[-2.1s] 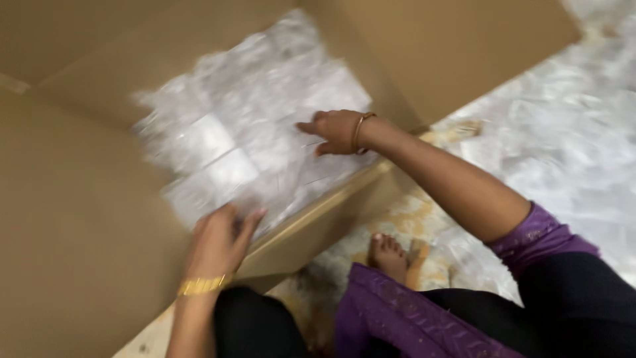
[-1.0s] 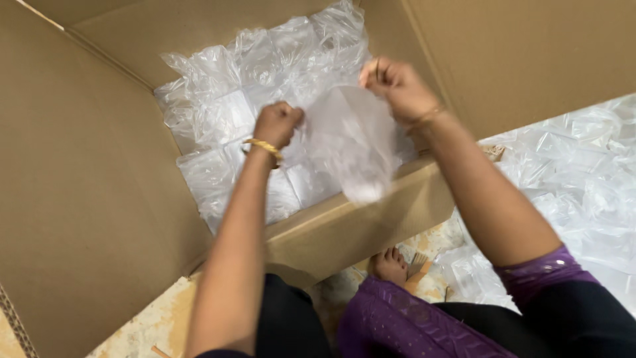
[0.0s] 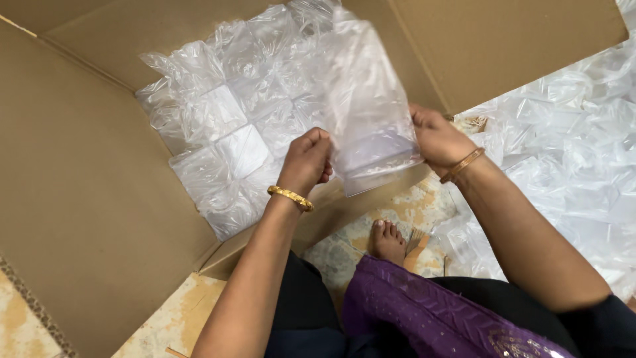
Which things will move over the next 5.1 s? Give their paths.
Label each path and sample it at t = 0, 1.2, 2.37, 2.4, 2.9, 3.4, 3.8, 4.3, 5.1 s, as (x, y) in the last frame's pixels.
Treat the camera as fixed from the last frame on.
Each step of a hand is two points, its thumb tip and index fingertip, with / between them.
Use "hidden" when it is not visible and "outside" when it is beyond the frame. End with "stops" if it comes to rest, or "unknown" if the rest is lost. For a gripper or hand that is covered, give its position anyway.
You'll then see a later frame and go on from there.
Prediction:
clear square container in plastic bag: (370, 119) (194, 130) (181, 118) (181, 118) (181, 118) (181, 118) (181, 118) hidden hidden
clear square container in plastic bag: hidden hidden (486, 164) (486, 164) (488, 161) (353, 98) (310, 106) (153, 73) (143, 75)
left hand: (325, 139)/(328, 152) (302, 233)/(303, 214) (352, 195)/(359, 155) (351, 191)/(357, 157) (353, 183)/(359, 150) (332, 174)/(349, 150) (275, 137)/(276, 126) (151, 88)/(109, 69) (160, 91)/(112, 54)
right hand: (395, 133)/(385, 122) (185, 162)/(158, 128) (460, 198)/(500, 169) (457, 197)/(496, 167) (468, 192)/(507, 129) (355, 141)/(353, 45) (326, 145)/(323, 56) (278, 171)/(269, 111) (289, 166)/(290, 117)

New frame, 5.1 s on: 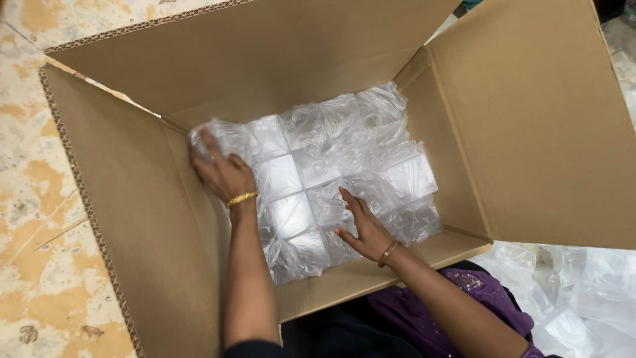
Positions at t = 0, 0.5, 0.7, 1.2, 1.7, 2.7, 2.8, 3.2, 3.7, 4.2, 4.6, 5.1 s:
clear square container in plastic bag: hidden hidden hidden hidden hidden hidden (518, 251) (510, 248) (569, 283) (410, 207) (407, 205) (409, 209)
left hand: (230, 152)/(200, 125) (221, 147)/(202, 119) (243, 139)/(206, 117) (251, 146)/(209, 125) (250, 148)/(211, 134) (240, 152)/(215, 146) (244, 152)/(219, 155) (257, 148)/(227, 135) (251, 148)/(232, 131) (384, 210)/(374, 185) (398, 190)/(371, 208) (398, 155)/(398, 142)
right hand: (334, 232)/(341, 187) (335, 230)/(341, 186) (336, 226)/(343, 183) (334, 228)/(341, 185) (334, 232)/(337, 190) (486, 269)/(505, 230) (478, 262)/(492, 236) (497, 254)/(532, 246) (552, 298)/(603, 292) (415, 209)/(411, 179) (499, 278)/(508, 257) (477, 258)/(494, 227)

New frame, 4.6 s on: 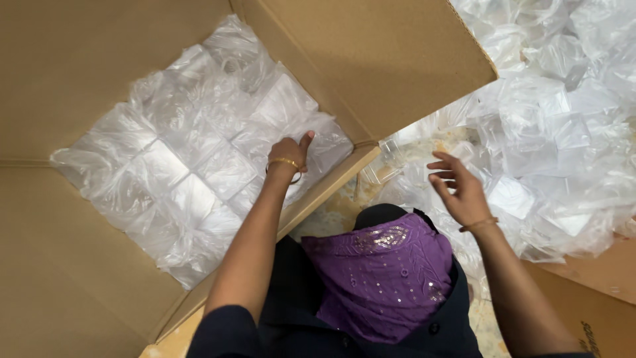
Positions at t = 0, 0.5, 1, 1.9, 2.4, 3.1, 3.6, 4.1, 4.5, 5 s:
clear square container in plastic bag: hidden (447, 141) (398, 183) (258, 77) (293, 103) stops
clear square container in plastic bag: hidden hidden hidden (404, 169) (405, 185) (196, 26) (229, 28) (237, 21) stops
clear square container in plastic bag: hidden hidden hidden hidden (400, 149) (399, 150) (490, 184) (275, 163) (262, 162) (290, 167)
clear square container in plastic bag: hidden hidden hidden (468, 186) (468, 186) (468, 186) (468, 186) (468, 186) (468, 186) (455, 195)
left hand: (315, 133)/(301, 161) (296, 97)/(293, 83) (355, 226)/(361, 152) (265, 72)/(210, 52) (401, 202)/(396, 182) (181, 14)/(130, 17) (239, 24)/(190, 27) (257, 186)/(236, 173) (269, 184)/(230, 168) (268, 169)/(249, 145)
right hand: (432, 180)/(435, 156) (421, 168)/(427, 132) (423, 215)/(415, 151) (400, 186)/(407, 146) (403, 206)/(420, 155) (410, 160)/(405, 129) (488, 191)/(524, 165) (308, 173)/(303, 124) (462, 212)/(474, 174) (440, 220)/(453, 169)

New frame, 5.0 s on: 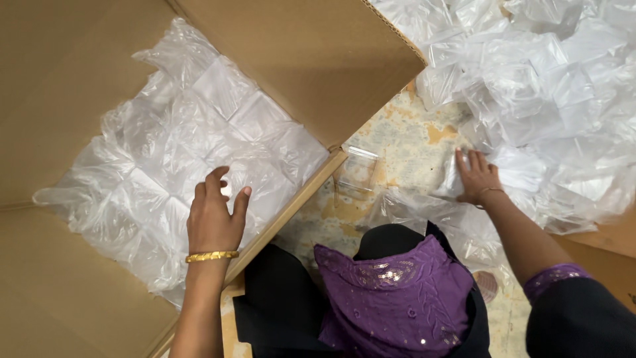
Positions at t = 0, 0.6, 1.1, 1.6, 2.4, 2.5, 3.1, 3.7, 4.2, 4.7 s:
clear square container in plastic bag: (459, 175) (441, 194) (425, 215) (414, 216) (401, 214) (400, 215) (389, 216) (378, 209) (365, 214) (354, 219)
left hand: (247, 189)/(224, 169) (421, 185)/(405, 139) (391, 191)/(384, 156) (378, 198)/(379, 162) (368, 194)/(373, 159) (367, 196)/(375, 163) (366, 191)/(371, 160) (351, 185)/(355, 154) (343, 187)/(350, 154) (331, 190)/(340, 158)
right hand: (452, 202)/(455, 147) (433, 241)/(458, 134) (429, 252)/(430, 151) (409, 250)/(414, 158) (400, 246)/(402, 157) (399, 247)/(403, 159) (392, 246)/(395, 160) (389, 243)/(386, 155) (380, 246)/(377, 158) (371, 248)/(368, 158)

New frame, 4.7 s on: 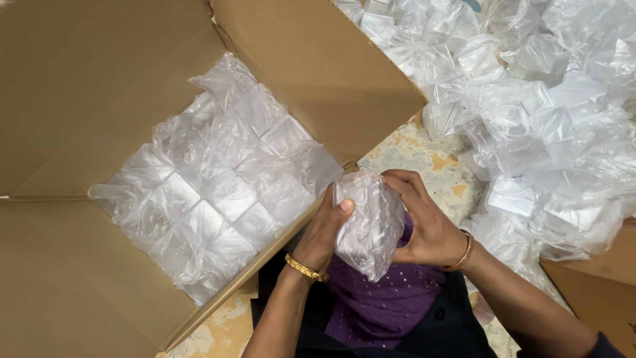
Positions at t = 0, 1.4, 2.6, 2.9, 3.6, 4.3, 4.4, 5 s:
clear square container in plastic bag: (369, 223) (354, 234) (337, 234) (334, 235) (238, 178) (236, 171) (235, 161) (254, 159)
left hand: (348, 201)/(355, 177) (332, 212)/(342, 181) (314, 216)/(332, 188) (314, 215)/(332, 189) (250, 174)/(217, 147) (232, 165)/(218, 155) (230, 159)/(216, 152) (270, 163)/(242, 135)
right hand: (379, 257)/(380, 178) (372, 264)/(369, 181) (366, 275)/(357, 189) (364, 277)/(351, 190) (265, 212)/(238, 137) (262, 195)/(248, 140) (270, 190)/(259, 137) (495, 237)/(514, 214)

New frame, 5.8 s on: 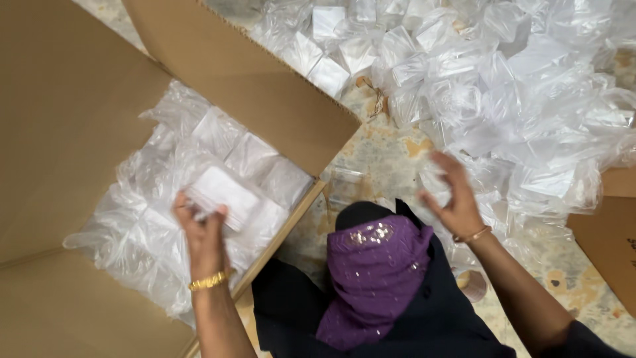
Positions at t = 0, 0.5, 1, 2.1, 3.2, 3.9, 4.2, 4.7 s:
clear square container in plastic bag: (223, 197) (204, 226) stops
clear square plastic container: (437, 181) (360, 224) (384, 220) (368, 219) (376, 224) (379, 220) (389, 217) (403, 257)
thin clear plastic bag: (437, 183) (363, 237) (367, 232) (278, 272) (278, 272) (278, 272) (278, 272) (346, 256)
left hand: (223, 207)/(186, 188) (334, 232)/(327, 188) (337, 206)/(331, 194) (362, 282)/(330, 182) (389, 271)/(367, 181) (394, 264)/(369, 178) (404, 254)/(398, 184) (293, 203)/(292, 156)
right hand: (421, 196)/(433, 159) (387, 272)/(362, 178) (417, 200)/(377, 164) (395, 210)/(373, 184) (404, 263)/(383, 183) (405, 258)/(383, 179) (408, 255)/(387, 175) (412, 284)/(401, 209)

